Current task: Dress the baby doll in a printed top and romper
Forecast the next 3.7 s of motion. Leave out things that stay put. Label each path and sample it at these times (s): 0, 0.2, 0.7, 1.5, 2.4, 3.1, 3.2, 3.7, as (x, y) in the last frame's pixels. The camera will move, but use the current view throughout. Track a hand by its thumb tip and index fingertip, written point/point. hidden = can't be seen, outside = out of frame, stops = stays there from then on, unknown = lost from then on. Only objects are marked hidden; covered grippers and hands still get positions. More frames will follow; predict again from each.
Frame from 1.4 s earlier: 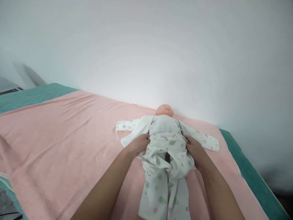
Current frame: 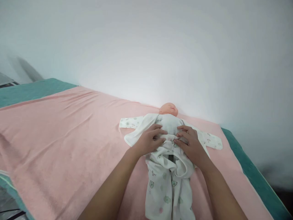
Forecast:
white printed romper pants: (169, 172) (170, 166) (169, 153) (168, 159) (169, 156) (170, 157) (169, 157) (169, 160)
left hand: (163, 139)/(166, 134) (166, 132)/(163, 133) (161, 117)/(158, 121) (154, 131)/(153, 131) (156, 123)/(155, 127) (156, 129)/(154, 130) (156, 129)/(154, 130) (152, 127)/(152, 129)
right hand: (175, 139)/(176, 138) (175, 128)/(175, 129) (188, 117)/(185, 121) (184, 140)/(181, 134) (182, 130)/(183, 131) (184, 126)/(183, 130) (185, 126)/(184, 129) (185, 129)/(185, 133)

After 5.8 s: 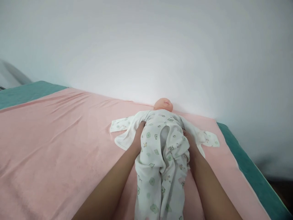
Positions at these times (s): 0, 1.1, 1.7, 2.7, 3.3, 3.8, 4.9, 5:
white printed romper pants: (162, 159) (164, 160) (163, 160) (163, 159) (163, 156) (164, 153) stops
left hand: (151, 129)/(151, 127) (152, 127)/(153, 128) (147, 128)/(148, 131) (154, 119)/(155, 120) (154, 119)/(155, 120) (150, 112)/(151, 113) (153, 113)/(154, 112) (153, 113)/(156, 111)
right hand: (173, 133)/(172, 130) (175, 128)/(172, 125) (181, 127)/(179, 128) (174, 125)/(175, 123) (174, 123)/(171, 124) (171, 114)/(172, 117) (169, 115)/(170, 116) (170, 116)/(169, 116)

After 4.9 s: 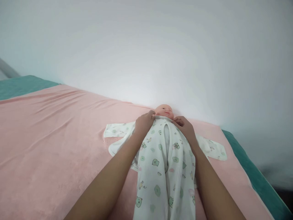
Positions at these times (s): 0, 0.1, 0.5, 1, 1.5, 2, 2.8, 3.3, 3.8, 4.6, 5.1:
white printed romper pants: (165, 165) (165, 165) (165, 165) (165, 169) (165, 179) (166, 175) (165, 174) (163, 178) (168, 192) outside (166, 219)
left hand: (153, 117)/(155, 115) (154, 117)/(157, 115) (156, 121)/(161, 119) (151, 123)/(156, 120) (149, 134)/(149, 123) (148, 128)/(146, 128) (142, 123)/(142, 125) (145, 137)/(147, 127) outside outside outside
right hand: (172, 121)/(173, 121) (173, 121)/(171, 121) (175, 123)/(168, 122) (179, 127)/(171, 123) (179, 126)/(173, 121) (170, 122)/(165, 119) (178, 129)/(174, 123) (192, 149)/(186, 138) outside unknown

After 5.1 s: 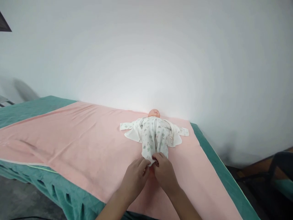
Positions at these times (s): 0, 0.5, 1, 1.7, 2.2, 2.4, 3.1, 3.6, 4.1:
white printed romper pants: (155, 139) (155, 140) (155, 141) (156, 145) (155, 138) (155, 139) (159, 145) (157, 148) (156, 143)
left hand: (147, 165)/(150, 166) (150, 169)/(148, 167) (143, 170)/(143, 171) (140, 178)/(139, 180) (160, 163)/(163, 160) (162, 169)/(165, 161) (159, 172)/(160, 173) (153, 179)/(155, 182) (142, 175)/(141, 177)
right hand: (156, 163)/(153, 164) (154, 162)/(151, 166) (161, 168)/(157, 167) (162, 176)/(159, 178) (168, 167)/(166, 165) (170, 165)/(169, 165) (179, 178)/(179, 180) (176, 186)/(173, 185) (156, 173)/(153, 173)

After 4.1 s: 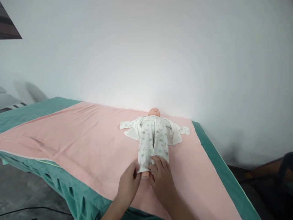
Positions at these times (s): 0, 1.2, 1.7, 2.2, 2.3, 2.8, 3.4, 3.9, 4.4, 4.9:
white printed romper pants: (153, 141) (154, 148) (153, 145) stops
left hand: (139, 172)/(138, 173) (145, 142)/(149, 139) (149, 140)/(151, 134) (148, 140)/(150, 137) (145, 142)/(148, 140) (138, 146)/(145, 142) (135, 144)/(140, 141) (136, 173)/(135, 172) (139, 181)/(137, 184) (131, 135)/(129, 135)
right hand: (152, 170)/(149, 170) (163, 140)/(160, 139) (161, 137)/(158, 136) (160, 148)/(157, 146) (163, 145)/(160, 144) (172, 151)/(168, 153) (177, 151)/(173, 152) (177, 152)/(172, 152) (178, 149)/(174, 147) (180, 144)/(177, 143)

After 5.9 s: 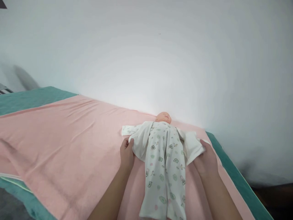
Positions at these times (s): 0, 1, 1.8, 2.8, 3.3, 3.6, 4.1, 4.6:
white printed long-sleeve top: (142, 137) (147, 133) (165, 141) (166, 144) stops
left hand: (133, 139)/(135, 140) (140, 138)/(140, 139) (167, 134)/(169, 138) (168, 120)/(168, 122) (169, 123)/(169, 120) (167, 124)/(167, 121) (165, 125)/(167, 124) (167, 123)/(167, 124)
right hand: (199, 139)/(192, 136) (171, 124)/(169, 123) (172, 125)/(170, 124) (171, 121)/(168, 120) (167, 124)/(167, 123) stops

